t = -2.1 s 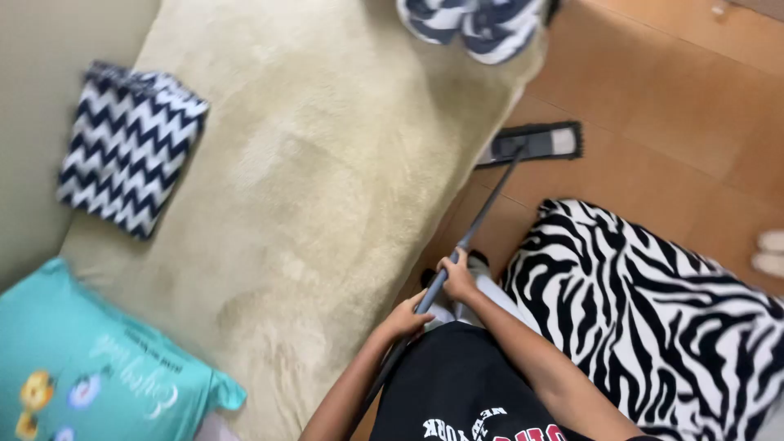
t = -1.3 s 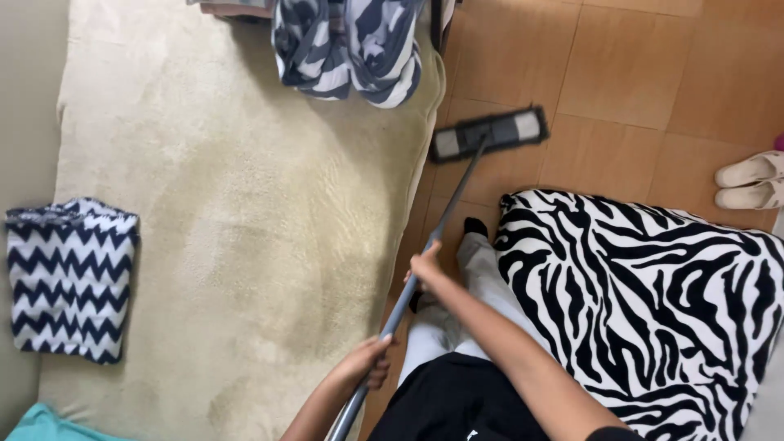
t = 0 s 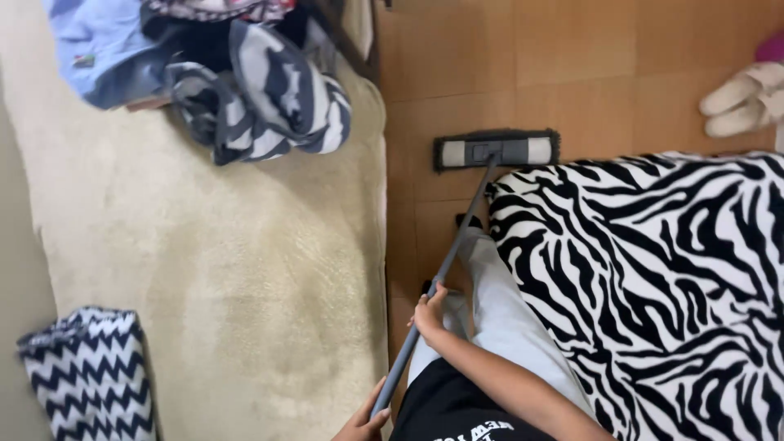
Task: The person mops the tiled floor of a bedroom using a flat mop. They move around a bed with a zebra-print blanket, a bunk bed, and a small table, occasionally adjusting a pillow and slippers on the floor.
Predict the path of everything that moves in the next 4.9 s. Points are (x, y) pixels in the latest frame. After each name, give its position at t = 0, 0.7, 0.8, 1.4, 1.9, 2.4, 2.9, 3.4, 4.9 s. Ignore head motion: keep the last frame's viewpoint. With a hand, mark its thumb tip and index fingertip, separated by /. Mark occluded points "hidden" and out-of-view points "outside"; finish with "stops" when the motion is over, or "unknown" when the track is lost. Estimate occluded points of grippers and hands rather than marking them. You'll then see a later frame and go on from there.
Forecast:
gray flat mop: (456, 245) outside outside (526, 79) (560, 46) outside outside outside (553, 63)
left hand: (391, 406)/(387, 371) (558, 62)/(545, 44) (587, 24)/(582, 21) (445, 151)/(446, 129) (470, 118)/(475, 103) (614, 2)/outside (513, 86)/(509, 69) (571, 90)/(555, 72) (485, 143)/(478, 120)
right hand: (424, 293)/(435, 282) (550, 91)/(529, 98) (557, 90)/(537, 99) (465, 124)/(472, 126) (494, 98)/(507, 102) (594, 11)/(587, 26) (520, 58)/(534, 59) (567, 46)/(578, 47) (492, 119)/(510, 122)

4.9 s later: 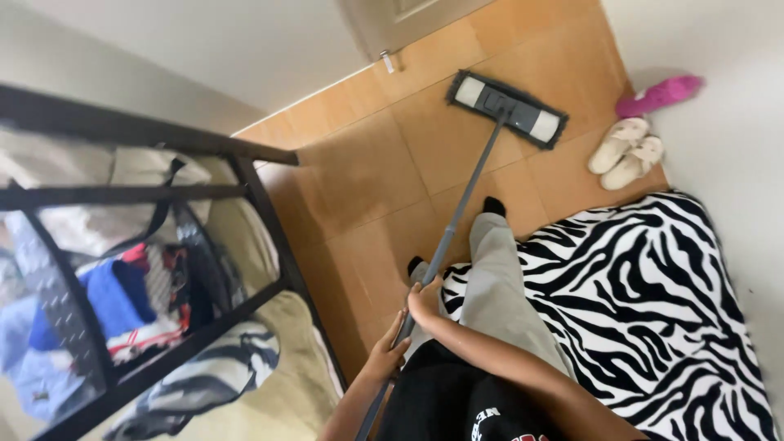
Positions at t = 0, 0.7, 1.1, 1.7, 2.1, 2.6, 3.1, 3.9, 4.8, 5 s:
gray flat mop: (451, 229) (371, 222) (343, 202) (313, 174) (328, 138) (356, 100) (331, 86) (185, 105) (222, 102) (192, 90)
left hand: (410, 342)/(401, 311) (397, 331)/(377, 311) (425, 267)/(394, 262) (395, 218)/(377, 222) (432, 142)/(436, 144) (498, 93)/(499, 74) (454, 53)/(464, 44) (231, 110)/(237, 107) (264, 85)/(273, 101) (235, 72)/(240, 102)
right hand: (418, 281)/(435, 274) (385, 280)/(393, 275) (381, 244)/(387, 242) (353, 211)/(353, 197) (379, 156)/(381, 148) (414, 110)/(414, 107) (405, 78)/(399, 80) (242, 59)/(238, 66) (279, 68)/(279, 77) (238, 55)/(243, 62)

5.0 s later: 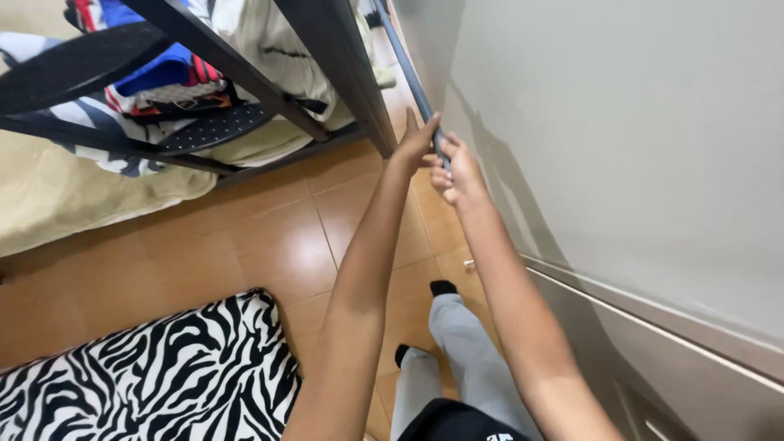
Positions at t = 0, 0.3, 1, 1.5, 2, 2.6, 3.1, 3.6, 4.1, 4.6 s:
gray flat mop: (413, 83) (418, 131) (400, 71) (400, 148) (369, 302) (346, 382) (313, 287) (332, 214) (346, 267) (349, 268)
left hand: (438, 127)/(415, 121) (446, 199)/(433, 182) (428, 126)/(428, 128) (438, 192)/(439, 199) (371, 403)/(367, 418) outside (325, 414)/(328, 416) (361, 276)/(365, 283) (376, 421)/(385, 427) unknown
right hand: (437, 149)/(430, 152) (456, 235)/(456, 214) (440, 135)/(423, 140) (445, 246)/(423, 260) (402, 345)/(407, 336) (351, 412)/(359, 400) (316, 330)/(338, 301) (343, 257)/(350, 235) (367, 374)/(372, 373) (371, 380)/(380, 378)

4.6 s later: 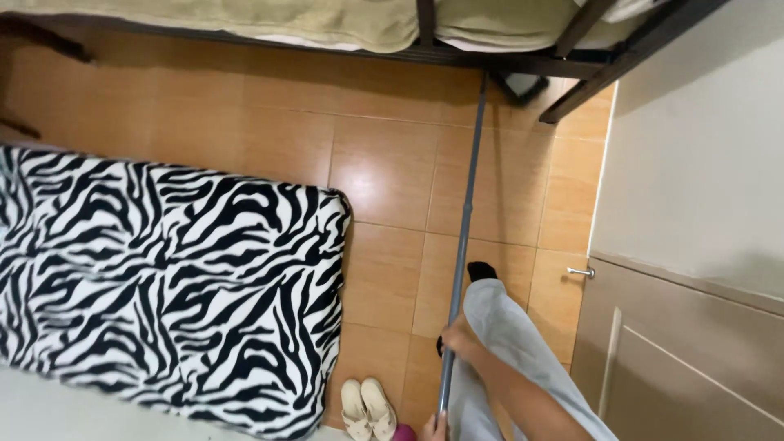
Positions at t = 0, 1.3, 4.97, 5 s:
gray flat mop: (468, 208) (475, 267) (260, 129) (259, 120)
right hand: (442, 327)/(449, 329) (458, 339)/(466, 329) (264, 175)/(280, 138) (262, 167)/(277, 131)

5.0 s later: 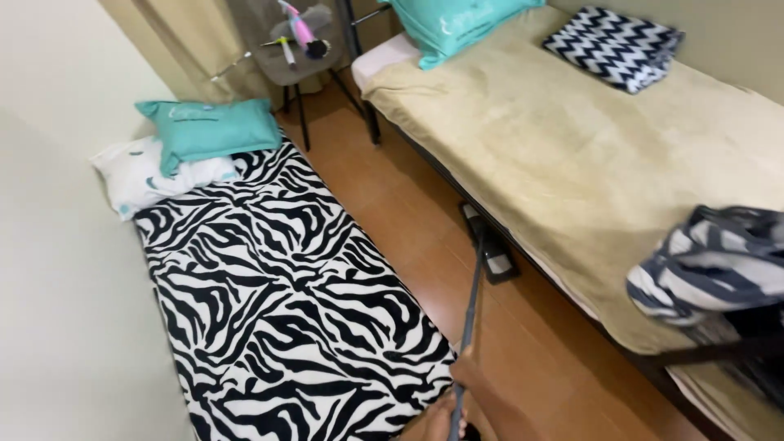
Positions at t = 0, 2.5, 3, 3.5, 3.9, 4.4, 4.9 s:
gray flat mop: (470, 314) (386, 271) (410, 337) (364, 235) (335, 159) (352, 212) (380, 254)
left hand: (451, 400)/(461, 400) (406, 335)/(419, 341) unknown
right hand: (438, 336)/(469, 323) (409, 321)/(406, 336) (426, 390)/(426, 400) (372, 282)/(380, 276) (356, 191)/(351, 205) (366, 246)/(370, 255) (394, 304)/(398, 298)

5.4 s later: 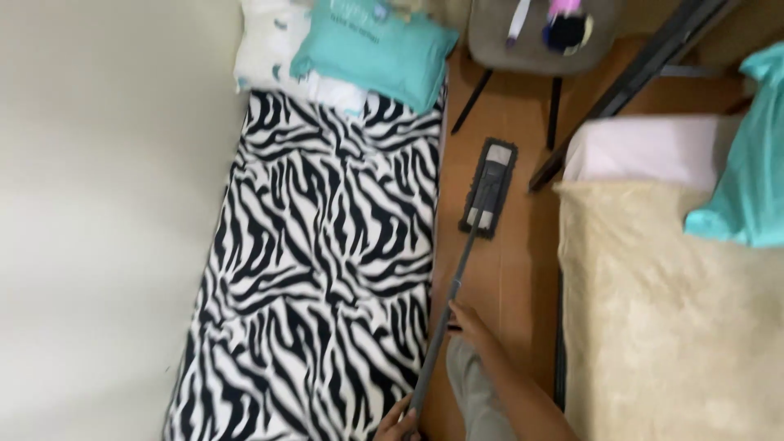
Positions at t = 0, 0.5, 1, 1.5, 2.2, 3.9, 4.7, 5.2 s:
gray flat mop: (456, 284) (472, 167) (407, 184) (393, 162) (397, 130) stops
teal pillow with flower print: (374, 51) (374, 51) (374, 51) (374, 51) (368, 64) (351, 177) (358, 164) (328, 172)
white pillow with feather print: (277, 56) (277, 56) (277, 56) (277, 56) (277, 56) (305, 57) (350, 59) (350, 59)
left hand: (411, 412)/(413, 397) (452, 259)/(444, 245) (365, 253)/(359, 255) (345, 233)/(328, 233) (371, 97)/(356, 105) (362, 202)/(365, 201) (325, 175)/(310, 188) (323, 202)/(320, 207)
right hand: (449, 296)/(445, 300) (452, 252)/(446, 257) (419, 213)/(419, 220) (432, 144)/(431, 152) (393, 66)/(399, 61) (351, 69)/(353, 67) (408, 105)/(414, 118) (364, 109)/(359, 109)

